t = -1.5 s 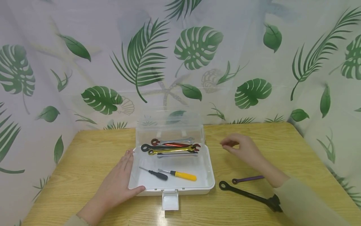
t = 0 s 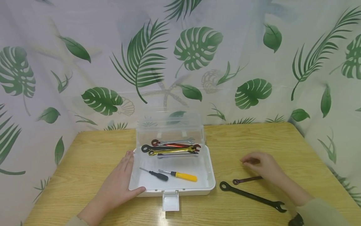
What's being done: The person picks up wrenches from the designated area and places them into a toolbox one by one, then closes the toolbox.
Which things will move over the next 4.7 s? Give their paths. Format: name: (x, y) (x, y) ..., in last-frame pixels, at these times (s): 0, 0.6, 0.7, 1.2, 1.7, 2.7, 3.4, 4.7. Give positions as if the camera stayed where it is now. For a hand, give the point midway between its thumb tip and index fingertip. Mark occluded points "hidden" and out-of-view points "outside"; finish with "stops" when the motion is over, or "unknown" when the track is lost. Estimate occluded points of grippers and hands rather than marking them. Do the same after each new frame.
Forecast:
small purple wrench: (250, 180) (250, 180) (250, 180) (250, 180) (249, 179) (249, 177) (249, 173) (242, 158)
right hand: (242, 159) (243, 164) (243, 165) (243, 167) (244, 171) (246, 173) (247, 170) (241, 155)

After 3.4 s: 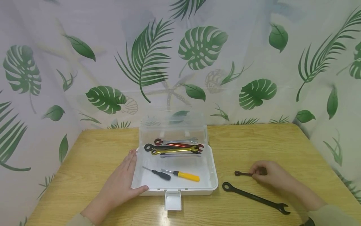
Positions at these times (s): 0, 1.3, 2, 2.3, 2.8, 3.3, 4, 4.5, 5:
small purple wrench: (252, 174) (246, 159) (233, 146) (224, 141) (213, 138) (204, 139) (193, 140) (180, 145) (176, 147)
right hand: (250, 171) (244, 156) (234, 144) (226, 141) (217, 137) (209, 137) (199, 139) (187, 143) (183, 145)

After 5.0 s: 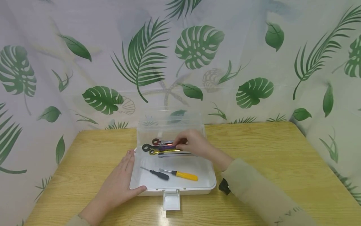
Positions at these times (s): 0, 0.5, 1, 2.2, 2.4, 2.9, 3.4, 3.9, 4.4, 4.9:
right hand: (181, 145) (179, 144) (178, 142) (188, 142) (191, 142) (199, 140) (209, 141) (221, 149) (228, 155) (234, 160)

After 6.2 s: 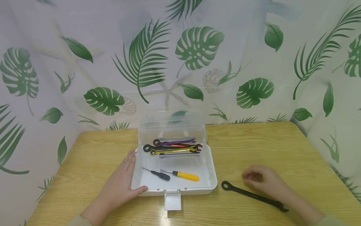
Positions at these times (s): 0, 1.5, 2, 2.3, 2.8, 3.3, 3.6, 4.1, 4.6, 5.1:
large black wrench: (254, 196) (254, 195) (254, 195) (254, 194) (254, 193) (254, 193) (253, 190) (254, 180) (253, 169) (246, 162)
right hand: (243, 174) (246, 187) (246, 189) (247, 188) (246, 188) (246, 188) (244, 185) (246, 176) (245, 166) (238, 159)

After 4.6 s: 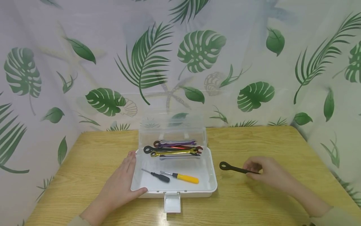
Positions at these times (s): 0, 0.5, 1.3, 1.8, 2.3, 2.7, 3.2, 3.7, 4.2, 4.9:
large black wrench: (253, 173) (247, 165) (223, 156) (211, 151) (201, 147) (191, 145) (184, 145) (180, 146) (177, 148) (177, 147)
right hand: (245, 169) (238, 162) (219, 155) (209, 150) (199, 146) (192, 144) (186, 142) (182, 143) (178, 144) (181, 142)

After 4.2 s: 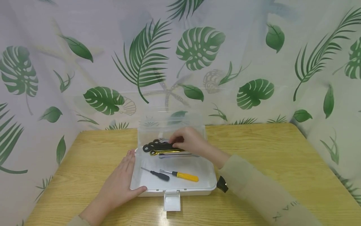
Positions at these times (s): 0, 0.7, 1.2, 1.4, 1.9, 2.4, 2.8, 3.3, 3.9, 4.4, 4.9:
right hand: (178, 142) (180, 141) (186, 139) (189, 137) (197, 132) (206, 125) (211, 121) (213, 124) (208, 125) (207, 124) (206, 123)

